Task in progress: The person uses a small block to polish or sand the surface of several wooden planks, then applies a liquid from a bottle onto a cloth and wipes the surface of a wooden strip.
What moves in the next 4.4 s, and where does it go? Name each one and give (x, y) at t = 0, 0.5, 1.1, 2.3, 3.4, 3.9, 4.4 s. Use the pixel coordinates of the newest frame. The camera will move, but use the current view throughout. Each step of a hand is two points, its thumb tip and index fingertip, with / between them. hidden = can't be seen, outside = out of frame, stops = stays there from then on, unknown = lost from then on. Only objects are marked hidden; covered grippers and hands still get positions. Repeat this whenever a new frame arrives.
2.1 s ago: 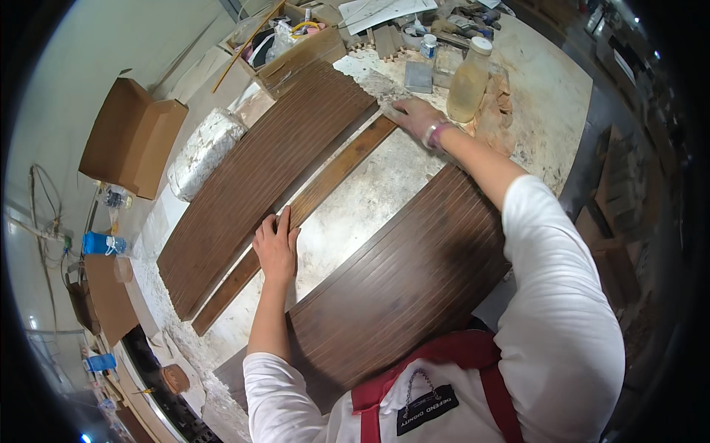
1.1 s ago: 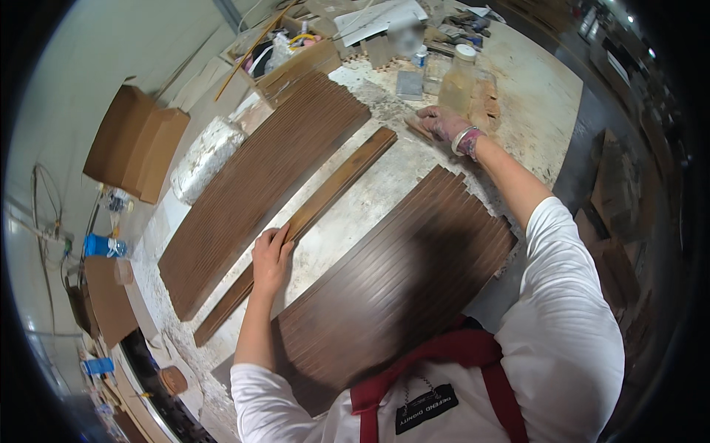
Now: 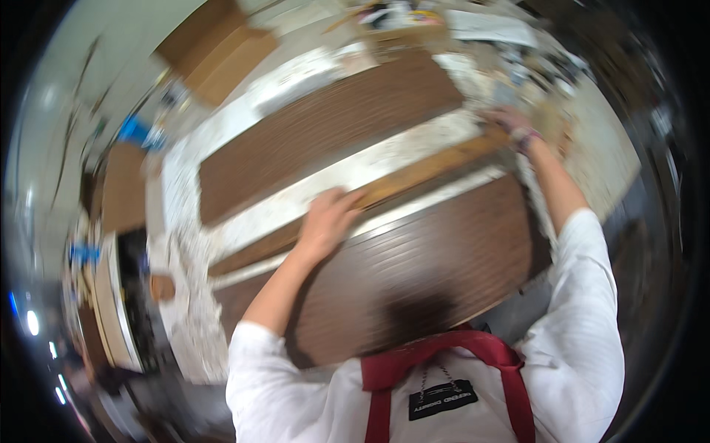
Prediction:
small sanding block: (486, 116) (235, 211) (199, 237) (351, 207) (470, 109) (473, 114) (379, 121)
long brown wooden strip: (364, 197) (341, 193) (335, 181) (343, 203) (372, 227) stops
long brown wooden strip: (331, 158) (331, 158) (331, 158) (331, 158) (346, 168) (350, 174) (323, 188)
left hand: (357, 213)/(360, 192) (316, 226)/(304, 198) (301, 197)/(292, 178) (337, 223)/(338, 194) (345, 182)/(342, 158) (346, 189)/(346, 164) (320, 203)/(310, 178)
right hand: (489, 108)/(488, 113) (239, 213)/(234, 196) (199, 236)/(194, 233) (353, 214)/(350, 194) (472, 110)/(477, 108) (471, 113)/(479, 109) (383, 126)/(374, 111)

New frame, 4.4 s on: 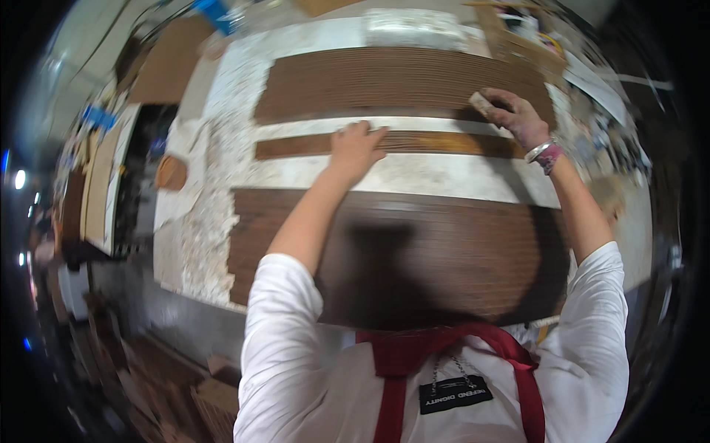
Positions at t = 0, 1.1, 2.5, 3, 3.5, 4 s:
small sanding block: (481, 105) (236, 154) (552, 170) (571, 177) (547, 138) (545, 135)
long brown wooden strip: (388, 142) (397, 139) (405, 155) (412, 193) stops
long brown wooden strip: (394, 113) (394, 113) (394, 113) (394, 113) (415, 130) (409, 130)
left hand: (385, 155)/(385, 126) (380, 138)/(378, 128) (410, 169)/(414, 143) (429, 158)/(428, 138) (433, 148)/(437, 125) (422, 140)/(425, 117)
right hand: (485, 113)/(478, 94) (247, 157)/(239, 152) (554, 168)/(554, 163) (577, 180)/(574, 170) (553, 135)/(556, 133) (549, 130)/(549, 131)

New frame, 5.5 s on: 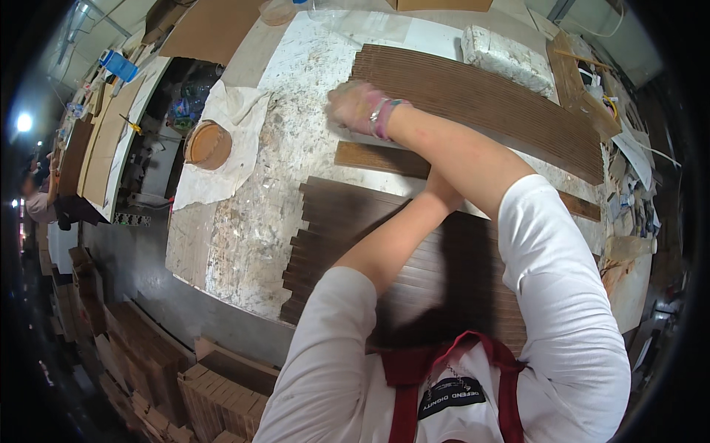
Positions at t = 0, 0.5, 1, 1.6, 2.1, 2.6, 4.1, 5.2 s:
small sanding block: (334, 107) (329, 147) (515, 141) (590, 188) (596, 201) (602, 214) (591, 211) (307, 142)
long brown wooden strip: (477, 177) (485, 162) (475, 153) (477, 169) (476, 170) (474, 211) (474, 211) hidden
long brown wooden strip: (494, 134) (494, 134) (494, 134) (494, 134) (494, 134) (482, 136) (482, 168) (472, 173)
left hand: (479, 168)/(479, 150) (475, 169)/(475, 151) (487, 180)/(483, 155) (487, 187)/(490, 163) (501, 191)/(500, 177) (509, 163)/(516, 129) (486, 183)/(497, 161) (484, 172)/(483, 156)
right hand: (339, 120)/(335, 118) (330, 150)/(322, 143) (530, 152)/(530, 132) (595, 195)/(594, 194) (593, 214)/(591, 204) (610, 222)/(611, 210) (592, 209)/(593, 207) (319, 146)/(313, 146)

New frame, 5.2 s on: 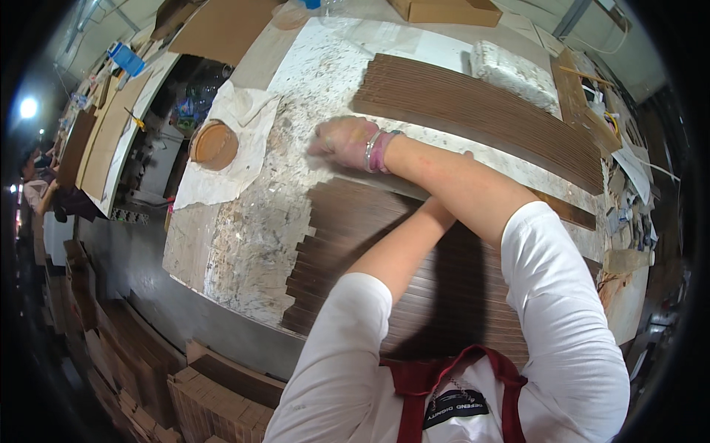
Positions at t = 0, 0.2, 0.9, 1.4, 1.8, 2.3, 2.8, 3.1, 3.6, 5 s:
small sanding block: (317, 146) (329, 117) (310, 145) (368, 114) (594, 215) (587, 224) (599, 231) (599, 211) (594, 224) (387, 109)
long brown wooden strip: (477, 186) (470, 184) (480, 181) (465, 180) (467, 174) (471, 177) (468, 216) stops
long brown wooden strip: (488, 142) (488, 142) (488, 142) (488, 142) (488, 142) (488, 142) (488, 142) (496, 160) (487, 158) (482, 172)
left hand: (490, 185)/(490, 169) (492, 177)/(495, 159) (486, 193)/(490, 170) (472, 187)/(479, 169) (501, 198)/(506, 168) (501, 199)/(508, 177) (527, 194)/(527, 175) (510, 191)/(523, 164) (506, 177)/(516, 159) (492, 165)/(493, 147)
right hand: (329, 151)/(323, 151) (337, 127)/(333, 128) (319, 153)/(306, 147) (385, 119)/(377, 110) (595, 220)/(597, 209) (589, 224)/(587, 220) (604, 233)/(603, 226) (603, 213)/(601, 208) (600, 223)/(598, 219) (397, 110)/(387, 96)

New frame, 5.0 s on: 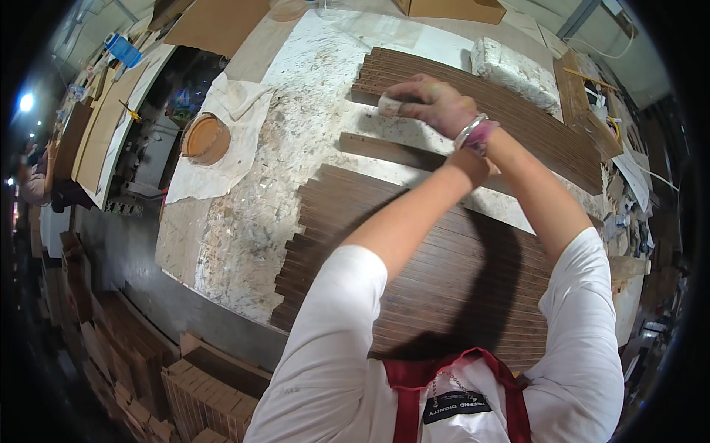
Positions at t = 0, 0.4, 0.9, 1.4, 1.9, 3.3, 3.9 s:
small sanding block: (389, 106) (331, 141) (460, 140) (601, 233) (600, 248) (594, 198) (336, 117)
long brown wooden strip: (483, 174) (485, 173) (473, 168) (492, 176) (498, 181) (489, 182) (489, 174)
left hand: (494, 168)/(495, 150) (490, 177)/(488, 165) (478, 178)/(481, 158) (507, 198)/(513, 173) (510, 199)/(515, 179) (499, 197)/(516, 172) (492, 183)/(490, 165)
right hand: (400, 108)/(390, 93) (347, 142)/(335, 134) (463, 143)/(462, 125) (603, 230)/(603, 227) (602, 247)/(602, 241) (596, 200)/(595, 190) (349, 120)/(339, 111)

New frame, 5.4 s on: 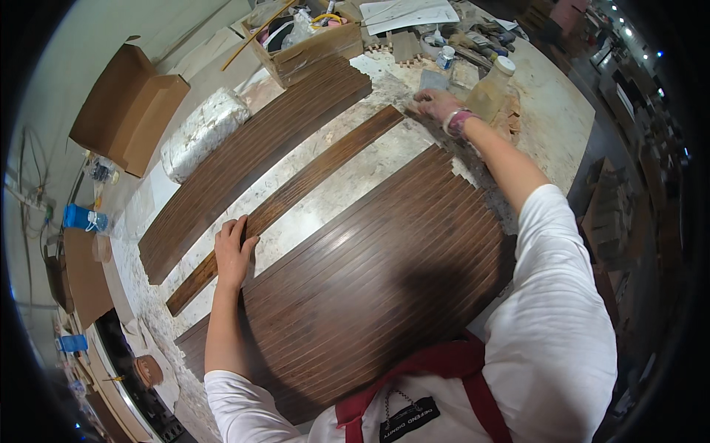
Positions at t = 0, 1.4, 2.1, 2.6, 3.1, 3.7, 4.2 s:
small sanding block: (414, 109) (326, 150) (369, 125) (387, 110) (253, 177) (157, 289) (191, 209)
long brown wooden strip: (272, 208) (297, 236) stops
long brown wooden strip: (251, 184) (251, 184) (262, 208) (265, 214) (249, 225) (253, 215) (250, 197)
left hand: (254, 239)/(244, 218) (271, 204)/(248, 181) (271, 215)/(259, 199) (256, 238)/(242, 220) (237, 255)/(225, 232) (235, 221)/(220, 208) (244, 216)/(237, 210)
right hand: (410, 105)/(412, 98) (323, 147)/(322, 135) (374, 121)/(369, 113) (382, 109)/(391, 104) (257, 179)/(251, 163) (154, 289)/(155, 280) (194, 209)/(185, 196)

